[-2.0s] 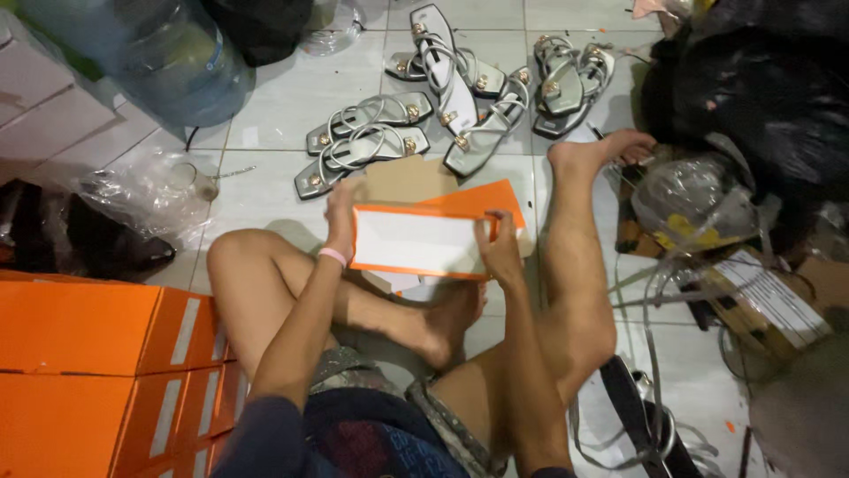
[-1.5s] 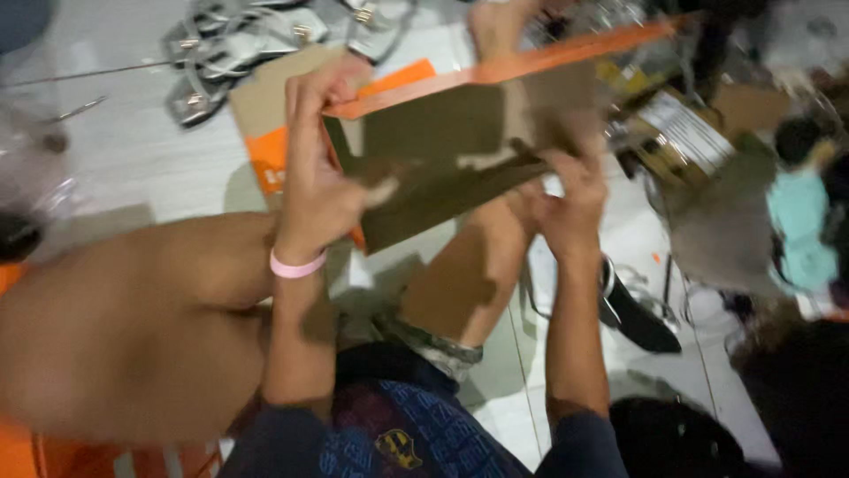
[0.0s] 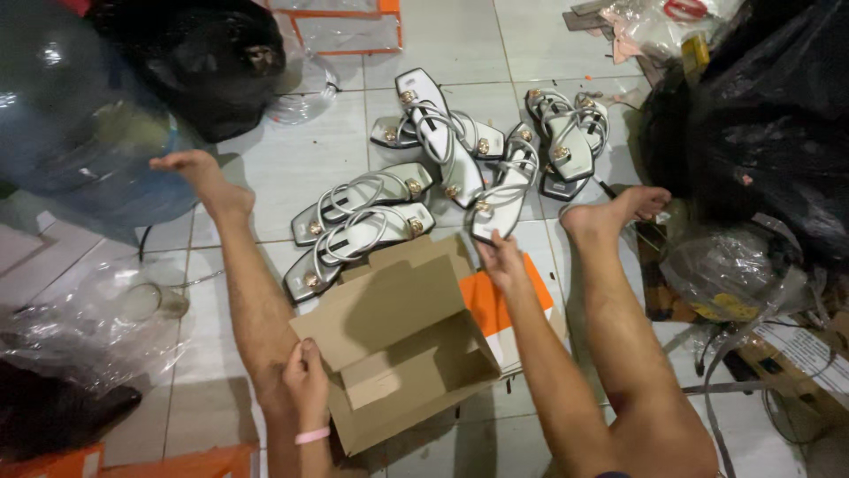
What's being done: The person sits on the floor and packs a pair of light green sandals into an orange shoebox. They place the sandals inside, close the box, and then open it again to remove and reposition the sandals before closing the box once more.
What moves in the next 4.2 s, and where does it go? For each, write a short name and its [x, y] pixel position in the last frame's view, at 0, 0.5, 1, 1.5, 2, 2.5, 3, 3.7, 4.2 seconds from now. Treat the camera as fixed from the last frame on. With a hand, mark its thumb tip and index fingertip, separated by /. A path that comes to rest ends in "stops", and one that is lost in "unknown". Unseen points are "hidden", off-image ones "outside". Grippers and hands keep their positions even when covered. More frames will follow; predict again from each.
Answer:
orange cardboard shoebox: [398, 352] [414, 355] [391, 319] stops
light green sandal with gold ornament: hidden [629, 196] [439, 389] [434, 358] [517, 382] [573, 356] [492, 377] [486, 388] [486, 388]
light green sandal with gold ornament: [504, 197] [657, 298] [540, 455] outside stops
left hand: [308, 336]/[320, 341] [318, 335]/[310, 332] [431, 405]/[458, 378] [433, 362]/[458, 343] [517, 403]/[522, 386] [457, 377]/[429, 351] [496, 401]/[492, 389] [485, 405]/[482, 401] [476, 401]/[474, 392]
right hand: [492, 217]/[493, 217] [648, 360]/[657, 330] [576, 461]/[561, 418] [562, 410]/[549, 375] [554, 415]/[554, 388] [604, 386]/[600, 373] [517, 407]/[515, 398] [510, 401]/[508, 394] [511, 401]/[510, 394]

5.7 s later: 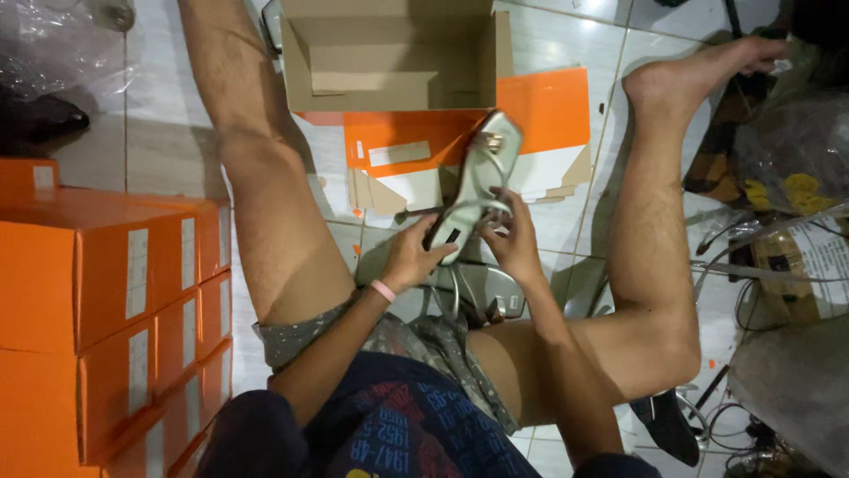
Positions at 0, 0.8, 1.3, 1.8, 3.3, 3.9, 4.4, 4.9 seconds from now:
light green sandal with gold ornament: [478, 186] [553, 213] [511, 92] [402, 115] [483, 111] [481, 102] [472, 128] [471, 143]
left hand: [449, 246]/[437, 220] [440, 214]/[445, 209] [447, 188]/[416, 175] [448, 195]/[415, 172] [477, 222]/[445, 190] [463, 225]/[445, 220] [475, 218]/[431, 159] [461, 214]/[438, 158]
right hand: [480, 228]/[500, 190] [510, 236]/[596, 236] [462, 201]/[464, 210] [449, 218]/[442, 228] [502, 193]/[519, 171] [487, 192]/[505, 194] [489, 187]/[513, 159] [477, 191]/[511, 155]

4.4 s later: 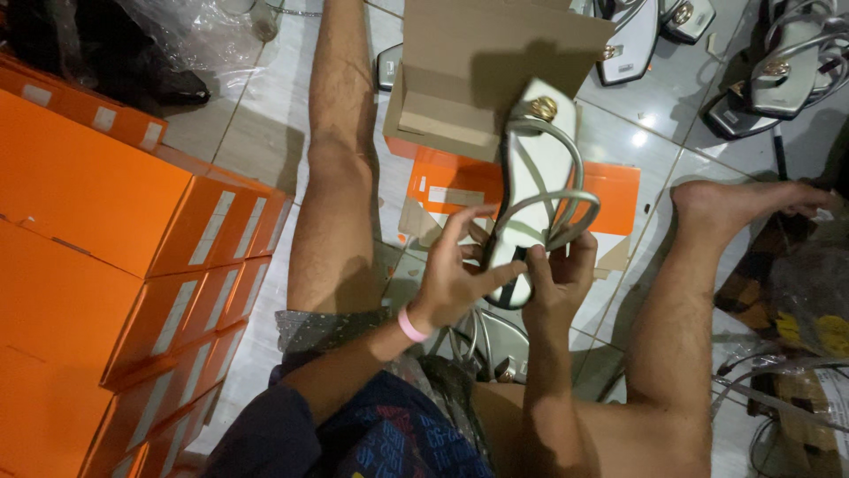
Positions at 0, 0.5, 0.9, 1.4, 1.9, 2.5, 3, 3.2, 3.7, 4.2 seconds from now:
light green sandal with gold ornament: [535, 193] [529, 206] [531, 173] [538, 198] [552, 216] [554, 211] [522, 186] [523, 192] [522, 205] [529, 213]
left hand: [518, 271]/[492, 209] [506, 264]/[496, 210] [510, 274]/[497, 230] [500, 292]/[505, 279] [500, 302]/[518, 298] [495, 299]/[499, 299] [497, 267]/[463, 214] [496, 258]/[466, 210] [495, 254]/[473, 212] [500, 240]/[492, 217]
right hand: [534, 249]/[562, 230] [521, 250]/[560, 227] [523, 245]/[551, 218] [518, 255]/[541, 224] [524, 261]/[532, 240] [521, 256]/[534, 231] [528, 243]/[549, 219] [528, 247]/[549, 221] [533, 247]/[551, 223] [539, 256]/[555, 235]

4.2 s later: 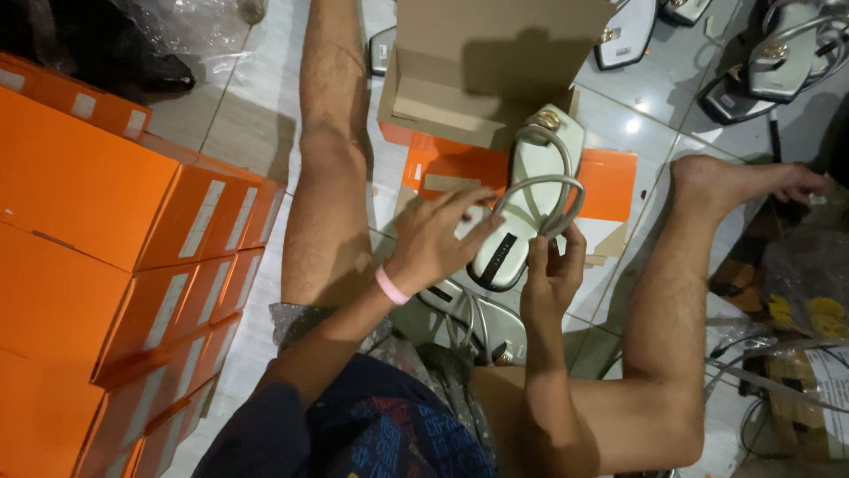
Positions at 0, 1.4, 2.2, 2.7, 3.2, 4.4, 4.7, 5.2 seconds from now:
light green sandal with gold ornament: [528, 198] [535, 234] [529, 235] [532, 235] [533, 237] [544, 243] [546, 250] [580, 256]
left hand: [500, 226]/[491, 202] [496, 260]/[499, 250] [491, 253]/[494, 244] [490, 249]/[494, 243] [497, 261]/[499, 247] [506, 277]/[503, 263] [508, 283]/[510, 274] [537, 296]/[540, 285]
right hand: [537, 241]/[553, 220] [542, 289]/[536, 278] [543, 285]/[535, 276] [542, 285]/[533, 279] [548, 289]/[541, 280] [573, 302]/[568, 296] [579, 306]/[571, 298] [597, 314]/[591, 314]

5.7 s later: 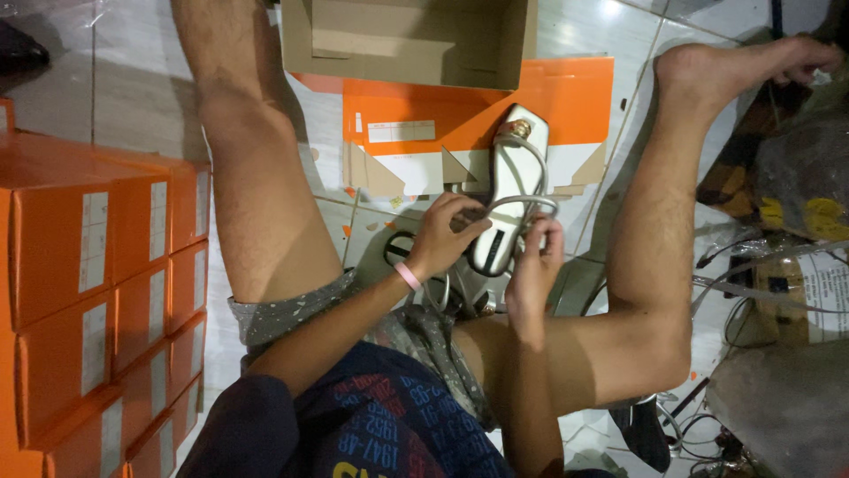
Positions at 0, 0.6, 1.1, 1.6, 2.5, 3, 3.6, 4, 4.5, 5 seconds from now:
left hand: [487, 225]/[481, 207] [481, 218]/[483, 210] [478, 211]/[481, 204] [486, 215]/[491, 210] [500, 219]/[497, 214] [477, 214]/[472, 209] [488, 224]/[487, 220] [490, 224]/[489, 212] [494, 224]/[495, 210] [475, 203]/[482, 203]
right hand: [538, 225]/[533, 224] [501, 225]/[499, 210] [509, 222]/[514, 212] [506, 225]/[508, 219] [503, 232]/[505, 221] [500, 241]/[505, 232] [513, 238]/[514, 233] [524, 222]/[524, 213] stops

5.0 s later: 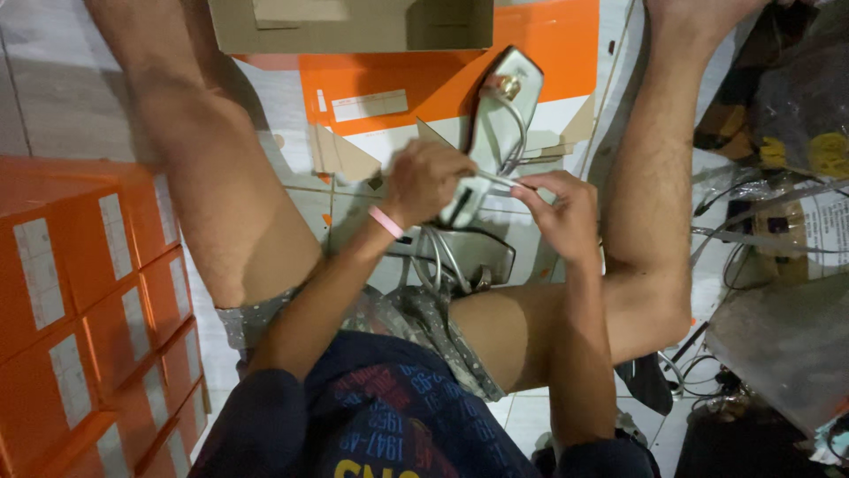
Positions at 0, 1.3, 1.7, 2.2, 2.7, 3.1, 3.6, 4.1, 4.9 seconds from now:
light green sandal with gold ornament: [496, 137] [478, 136] [481, 138] [475, 135] [464, 137] [471, 134] [464, 135] [466, 137] [484, 136]
left hand: [463, 171]/[470, 171] [457, 195]/[460, 189] [459, 193]/[454, 191] [461, 188]/[456, 176] [420, 167]/[413, 165] [455, 183]/[446, 175] [425, 173]/[416, 163] [431, 160]/[433, 149] [447, 186]/[447, 157]
right hand: [517, 187]/[520, 178] [478, 195]/[476, 199] [478, 202]/[474, 198] [476, 195]/[478, 195] [462, 198]/[460, 187] [463, 192]/[460, 177] [456, 196]/[456, 185] [467, 196]/[470, 181] [516, 182]/[523, 144]

